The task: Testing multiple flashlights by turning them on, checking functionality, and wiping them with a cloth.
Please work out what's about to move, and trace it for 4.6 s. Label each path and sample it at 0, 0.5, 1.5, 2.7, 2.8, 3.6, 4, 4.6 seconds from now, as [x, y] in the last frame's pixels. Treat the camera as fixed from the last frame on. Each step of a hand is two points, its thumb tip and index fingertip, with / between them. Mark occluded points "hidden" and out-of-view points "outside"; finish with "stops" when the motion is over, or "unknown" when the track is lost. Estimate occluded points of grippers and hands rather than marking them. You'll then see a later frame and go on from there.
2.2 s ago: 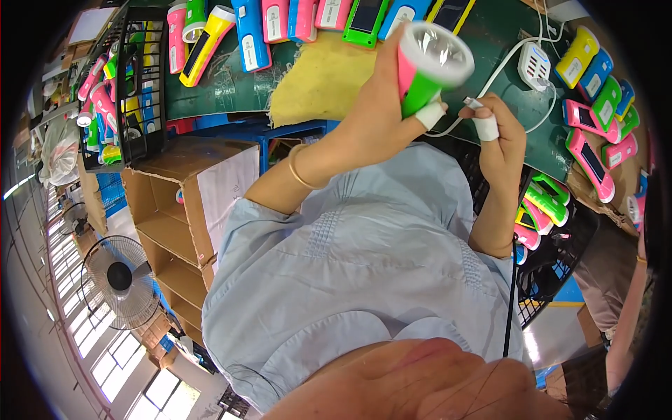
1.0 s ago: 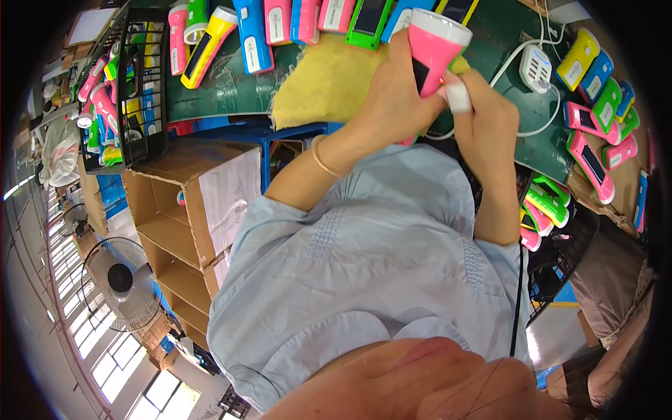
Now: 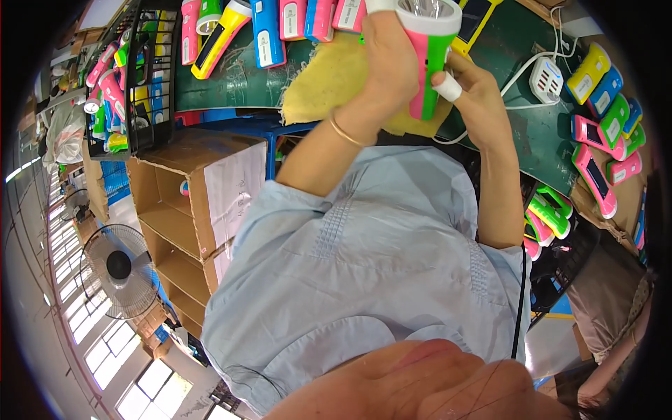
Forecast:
yellow and green flashlight: hidden hidden hidden [444, 46] [445, 48] [413, 7] [433, 51] [437, 57]
white USB charging cable: [458, 140] [501, 91] [503, 123] [469, 120] [466, 123] [479, 120] [469, 126] [463, 126]
left hand: outside/[428, 9] outside outside [458, 10]/[466, 22] [450, 3]/[469, 23] outside outside/[452, 6] [442, 6]/[450, 4]
right hand: [428, 76]/[420, 58] [421, 84]/[449, 58] unknown

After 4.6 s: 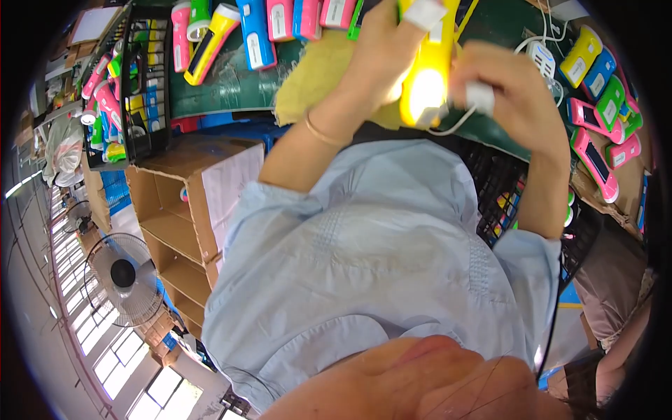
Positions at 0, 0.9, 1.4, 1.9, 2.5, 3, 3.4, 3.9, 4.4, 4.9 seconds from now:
yellow and green flashlight: [428, 55] [439, 135] [425, 87] [426, 84] [429, 67] [401, 20] [439, 12] [436, 18] [439, 25] [452, 35]
white USB charging cable: [460, 123] [499, 78] [457, 129] [454, 131] [447, 133] [480, 103] [465, 118] [509, 61] [462, 127] [459, 128]
left hand: [430, 2]/[438, 0] [442, 148]/[461, 96] [441, 120]/[415, 32] [448, 107]/[427, 50] [449, 93]/[425, 30] outside outside outside outside outside
right hand: [453, 86]/[454, 77] [444, 106]/[444, 76] [478, 108]/[472, 117] [461, 91]/[465, 98] [452, 69]/[463, 74] [543, 108]/[534, 81] [472, 67]/[454, 39] [432, 67]/[458, 39] [448, 51]/[437, 39] [449, 61]/[429, 51]

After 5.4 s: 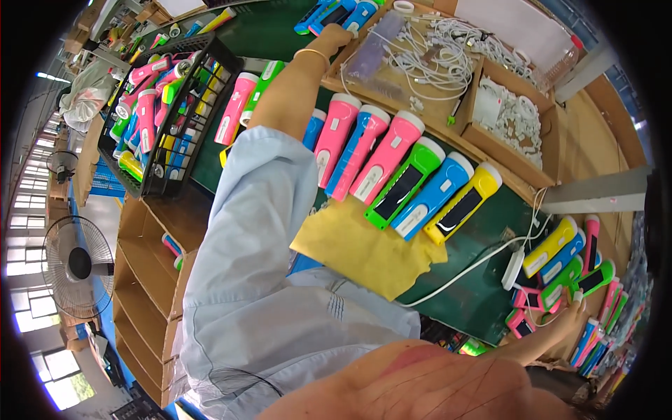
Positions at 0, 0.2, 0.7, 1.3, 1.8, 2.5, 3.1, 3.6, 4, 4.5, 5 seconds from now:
yellow and green flashlight: [594, 279] [577, 238] stops
blue and pink flashlight: [359, 16] [360, 1] [470, 286] [425, 253] [419, 210] [419, 259] [413, 235] [410, 247] [414, 255] [414, 253] [410, 233]
white USB charging cable: [462, 273] [462, 273] [432, 278] [437, 268] [439, 271] [421, 283] [473, 247] [430, 275] [429, 280] [425, 283] [444, 279]
left hand: [356, 33]/[342, 35] [358, 18]/[344, 1] [426, 306]/[440, 254] [450, 242]/[460, 237] [461, 182]/[434, 132] [449, 224]/[455, 226] [401, 235]/[444, 217] [429, 254]/[434, 239] [423, 271]/[430, 236] [427, 277]/[428, 232] [435, 231]/[433, 199]
right hand: [578, 292]/[581, 287] [573, 297]/[586, 291] [450, 281]/[489, 269] [449, 288]/[450, 278] [468, 280]/[463, 261] [423, 295]/[424, 289] [392, 277]/[426, 265] [448, 291]/[439, 288] [448, 288]/[439, 291] [436, 278]/[437, 272] [465, 302]/[465, 292]

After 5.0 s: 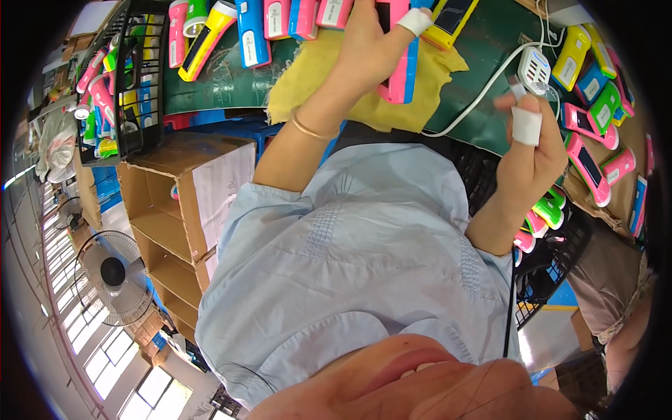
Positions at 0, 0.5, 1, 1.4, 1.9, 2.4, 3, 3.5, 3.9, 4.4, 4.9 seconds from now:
blue and pink flashlight: [399, 44] [239, 19] [102, 65] [102, 65] [102, 65] [102, 65] [102, 65] hidden hidden hidden hidden
green and blue flashlight: hidden hidden hidden outside outside [423, 73] [421, 55] [413, 36] [400, 35] [415, 43] [401, 43]
white USB charging cable: [470, 107] [457, 112] [466, 106] [459, 112] [451, 109] [482, 79] [483, 86] [455, 112] [459, 111] [450, 115] [486, 70]
left hand: [421, 20]/outside outside outside outside outside [439, 76]/[440, 49] [421, 13]/[446, 32] [424, 5]/[430, 12] outside outside/[430, 2] outside/[422, 2]
right hand: [503, 89]/[497, 77] [487, 84]/[480, 64] [487, 76]/[476, 69] [462, 73]/[455, 69] [451, 54]/[451, 32] [411, 102]/[422, 83] [458, 109]/[450, 94] [473, 99]/[464, 80] [485, 79]/[473, 64] [449, 57]/[448, 42] [418, 124]/[418, 105]

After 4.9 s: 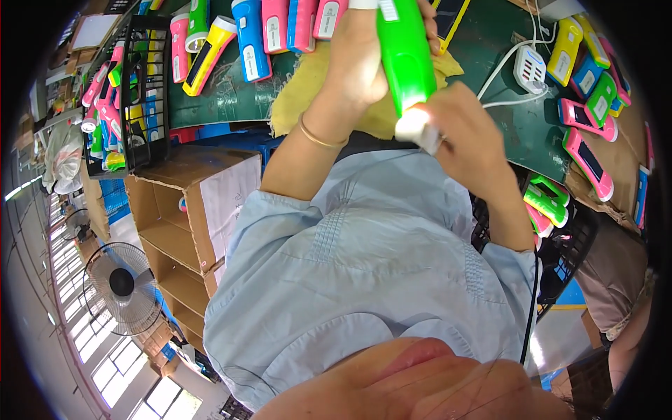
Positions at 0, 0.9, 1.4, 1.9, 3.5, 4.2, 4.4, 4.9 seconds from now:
green and blue flashlight: [406, 55] [448, 59] [439, 71] [436, 88] [451, 93] [427, 51] [440, 52] [444, 53]
white USB charging cable: [489, 80] [503, 71] [497, 77] [492, 83] [496, 75] [478, 104] [499, 73] [503, 64]
left hand: outside/[427, 13] [431, 23]/[461, 33] [448, 54]/[448, 45] [451, 73]/[450, 66] [469, 117]/[446, 51] [448, 35]/[435, 25] [445, 23]/[454, 22] outside/[431, 4]
right hand: [424, 135]/[423, 117] [443, 101]/[457, 100] [477, 105]/[466, 107] [464, 102]/[454, 110] [484, 97]/[485, 111] [552, 129]/[554, 94] [480, 100]/[472, 79] [449, 98]/[479, 74]

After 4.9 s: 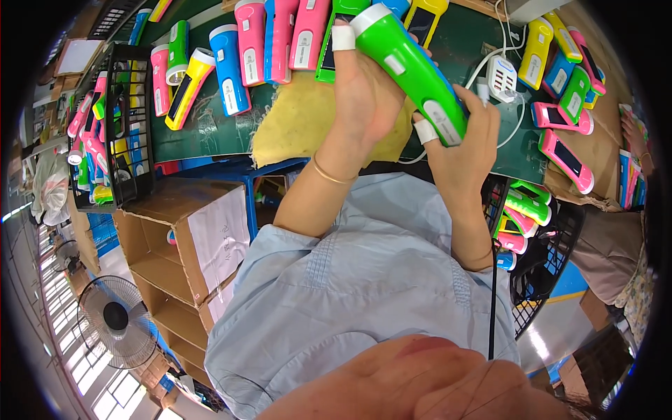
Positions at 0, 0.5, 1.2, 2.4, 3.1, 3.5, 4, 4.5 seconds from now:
green and blue flashlight: [414, 73] [399, 73] [235, 77] [398, 85] [393, 68] [399, 77] [379, 148] [340, 136]
white USB charging cable: [472, 77] [468, 76] [415, 154] [428, 144] [456, 98] [435, 136] [440, 118] [459, 91]
left hand: [329, 25]/[399, 25] [313, 29]/[394, 32] [163, 33]/[224, 15] [334, 14]/[412, 40] [349, 13]/[387, 25] [419, 108]/[383, 70] [393, 183]/[372, 157] [356, 175]/[371, 168]
right hand: [422, 117]/[449, 90] [404, 111]/[429, 79] [398, 94]/[390, 79] [412, 85]/[399, 90] [395, 95]/[384, 93] [446, 108]/[445, 85] [363, 127]/[380, 109] [412, 88]/[400, 82]

